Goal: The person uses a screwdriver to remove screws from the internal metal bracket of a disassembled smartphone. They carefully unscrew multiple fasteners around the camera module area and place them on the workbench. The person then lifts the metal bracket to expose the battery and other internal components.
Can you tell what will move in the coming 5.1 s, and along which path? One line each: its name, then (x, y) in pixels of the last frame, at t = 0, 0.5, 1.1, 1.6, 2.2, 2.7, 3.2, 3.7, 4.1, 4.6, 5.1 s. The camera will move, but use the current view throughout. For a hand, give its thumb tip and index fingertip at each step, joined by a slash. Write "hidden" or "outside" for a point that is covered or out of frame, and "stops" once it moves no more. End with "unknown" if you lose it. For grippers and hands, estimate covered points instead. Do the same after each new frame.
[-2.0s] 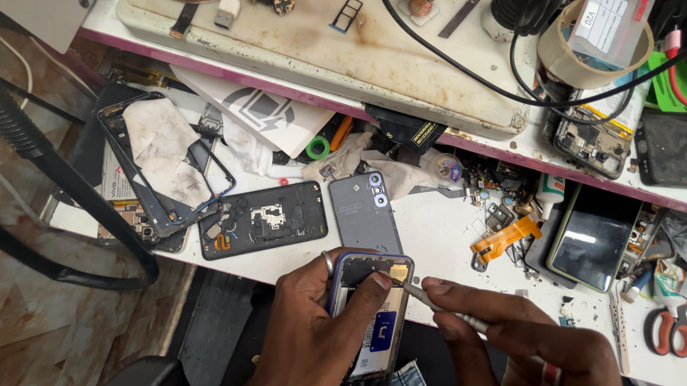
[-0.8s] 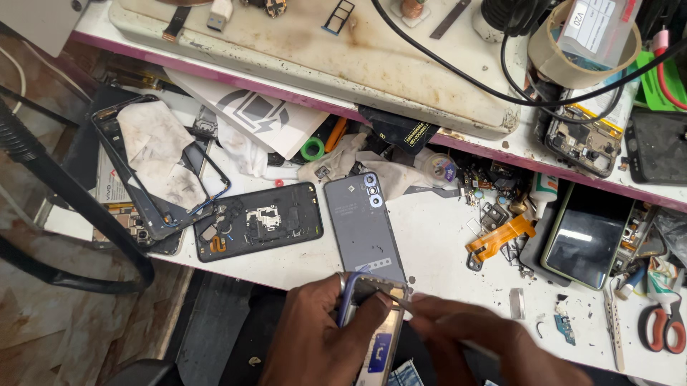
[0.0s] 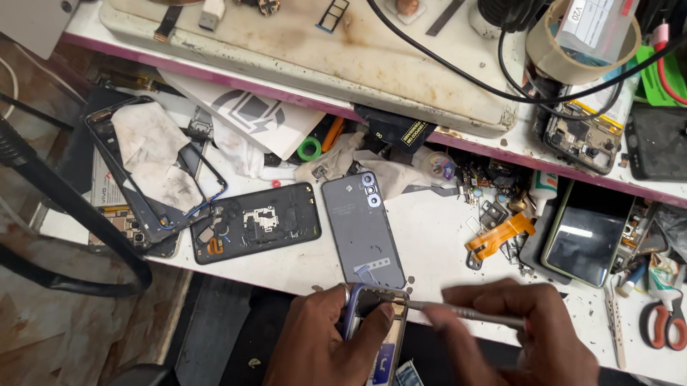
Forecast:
silver precision screwdriver with red cap: (464, 313) (456, 279) (421, 256) (477, 277) (453, 281) (452, 280) (453, 284) (455, 301) (444, 313) (428, 297) (434, 299)
left hand: (388, 307)/(383, 311) (374, 300)/(377, 294) (387, 310)/(384, 312) (380, 294)/(383, 303) (396, 308)/(401, 311) (395, 307)/(401, 304) (392, 305)/(394, 307) (393, 302)/(386, 307) (389, 306)/(380, 315) (377, 311)/(372, 305) (387, 316)/(382, 302)
right hand: (432, 305)/(479, 292) (444, 280)/(469, 280) (410, 258)/(427, 254) (476, 272)/(498, 270) (462, 280)/(481, 274) (459, 275)/(480, 270) (459, 280)/(480, 272) (453, 295)/(484, 292) (425, 328)/(461, 300) (412, 296)/(431, 280) (412, 312)/(454, 280)

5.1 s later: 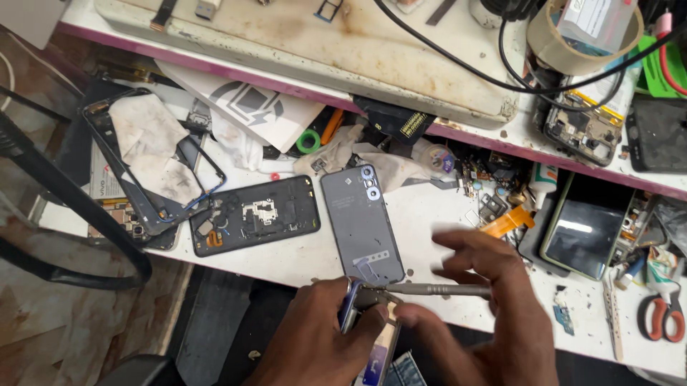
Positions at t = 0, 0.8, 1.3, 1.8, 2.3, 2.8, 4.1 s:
opened purple smartphone with exposed battery: (368, 343) (366, 341) (372, 339) (372, 339) (370, 334) (368, 327) (380, 324)
silver precision screwdriver with red cap: (435, 289) (458, 269) (432, 257) (425, 270) (486, 274) (495, 286) (539, 288)
left hand: (387, 306)/(383, 293) (376, 316)/(361, 310) (385, 321)/(373, 313) (384, 320)/(365, 313) (383, 300)/(363, 293) (383, 287)/(380, 305) (388, 284)/(391, 300)
right hand: (413, 302)/(455, 271) (436, 271)/(464, 268) (421, 260)/(440, 254) (414, 273)/(431, 262) (479, 273)/(509, 263) (493, 278)/(519, 269) (533, 278)/(578, 258)

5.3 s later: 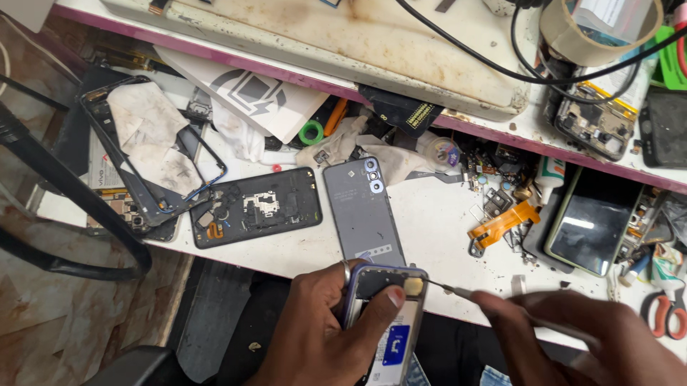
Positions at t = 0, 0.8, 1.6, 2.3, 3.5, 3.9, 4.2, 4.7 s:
opened purple smartphone with exposed battery: (383, 327) (377, 325) (348, 316) (342, 314) (354, 313) stops
silver precision screwdriver with red cap: (517, 314) (480, 282) (475, 281) (431, 250) (488, 276) (486, 276) (487, 276) (472, 299)
left hand: (402, 288)/(407, 291) (388, 290)/(388, 294) (351, 292)/(331, 313) (362, 283)/(341, 295) (369, 262)/(375, 271) (367, 260)/(374, 269) (369, 260)/(374, 266) (373, 264)/(372, 275)
right hand: (491, 288)/(530, 271) (462, 289)/(498, 262) (459, 276)/(488, 274) (427, 253)/(443, 252) (492, 268)/(513, 270) (491, 268)/(511, 270) (491, 271)/(512, 271) (468, 285)/(497, 288)

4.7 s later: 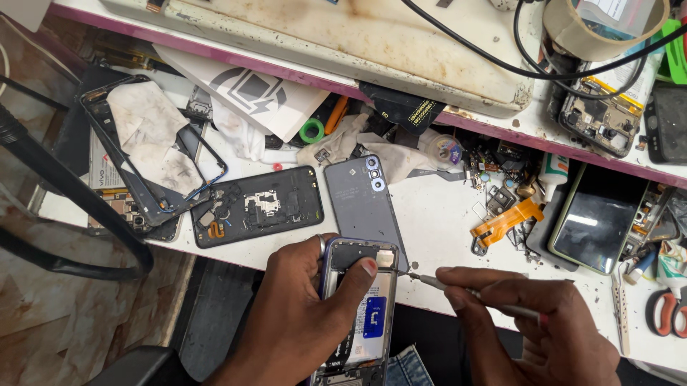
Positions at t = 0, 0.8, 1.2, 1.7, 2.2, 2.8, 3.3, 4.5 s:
opened purple smartphone with exposed battery: (356, 312) (353, 313) (355, 312) (358, 308) (360, 315) (355, 308) (320, 291) (351, 315)
silver precision screwdriver with red cap: (474, 296) (469, 286) (460, 275) (461, 270) (470, 280) (483, 273) (438, 248) (467, 252)
left hand: (373, 262)/(373, 272) (370, 263)/(373, 268) (372, 264)/(374, 269) (374, 262)/(378, 269) (378, 275)/(380, 266) (378, 272)/(375, 261) (335, 232)/(334, 234) (376, 276)/(381, 276)
right hand: (470, 282)/(500, 284) (451, 271)/(478, 270) (437, 278)/(473, 260) (443, 284)/(479, 259) (452, 273)/(487, 266) (472, 265)/(509, 267) (432, 251)/(452, 246) (471, 248)/(492, 240)

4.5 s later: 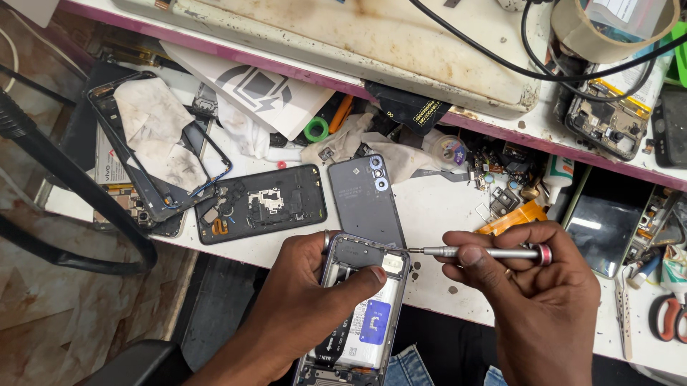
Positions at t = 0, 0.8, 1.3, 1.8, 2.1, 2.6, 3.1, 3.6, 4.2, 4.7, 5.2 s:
opened purple smartphone with exposed battery: (355, 313) (357, 315) (360, 315) (361, 315) (361, 315) (364, 317) (374, 324) (367, 325) (361, 323) (367, 337) (352, 320)
silver precision screwdriver with red cap: (472, 252) (473, 256) (484, 267) (487, 265) (490, 267) (474, 292) (467, 265) (458, 273) (469, 265) (452, 286) (426, 236)
left hand: (381, 275)/(385, 275) (381, 279)/(380, 282) (385, 284)/(377, 274) (383, 282)/(379, 278) (384, 281)/(379, 277) (386, 289)/(380, 282) (388, 296)/(379, 277) (382, 296)/(371, 277) (383, 292)/(372, 282) (383, 314)/(376, 288) (363, 303)/(342, 285)
right hand: (477, 249)/(498, 241) (469, 255)/(495, 242) (476, 264)/(504, 253) (480, 264)/(509, 255) (481, 269)/(511, 260) (465, 278)/(488, 273) (444, 278)/(476, 239) (443, 275)/(468, 265) (452, 279)/(485, 253) (439, 283)/(470, 278) (421, 236)/(437, 237)

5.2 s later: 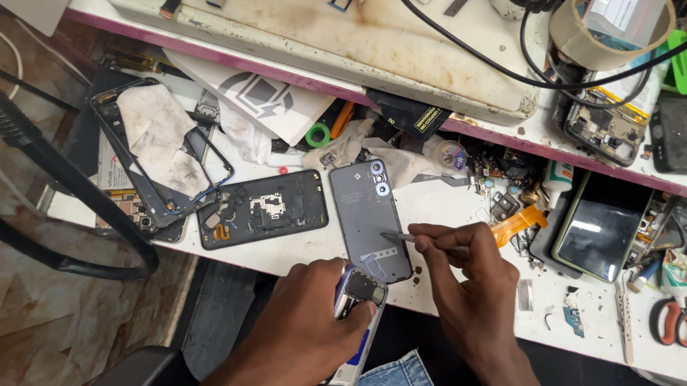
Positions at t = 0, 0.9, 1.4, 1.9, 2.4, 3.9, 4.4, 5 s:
opened purple smartphone with exposed battery: (353, 325) (379, 332) stops
silver precision screwdriver with red cap: (427, 241) (455, 277) (443, 276) stops
left hand: (365, 308)/(343, 290) (403, 308)/(400, 296) (396, 311)/(391, 308) (398, 311)/(396, 301) (391, 308)/(382, 300) (395, 312)/(386, 308) (394, 313)/(389, 311) (401, 312)/(401, 307)
right hand: (422, 242)/(437, 243) (473, 262)/(490, 262) (459, 263)/(473, 261) (457, 263)/(470, 258) (454, 268)/(475, 262) (457, 267)/(472, 263) (457, 268)/(471, 263) (452, 270)/(467, 264)

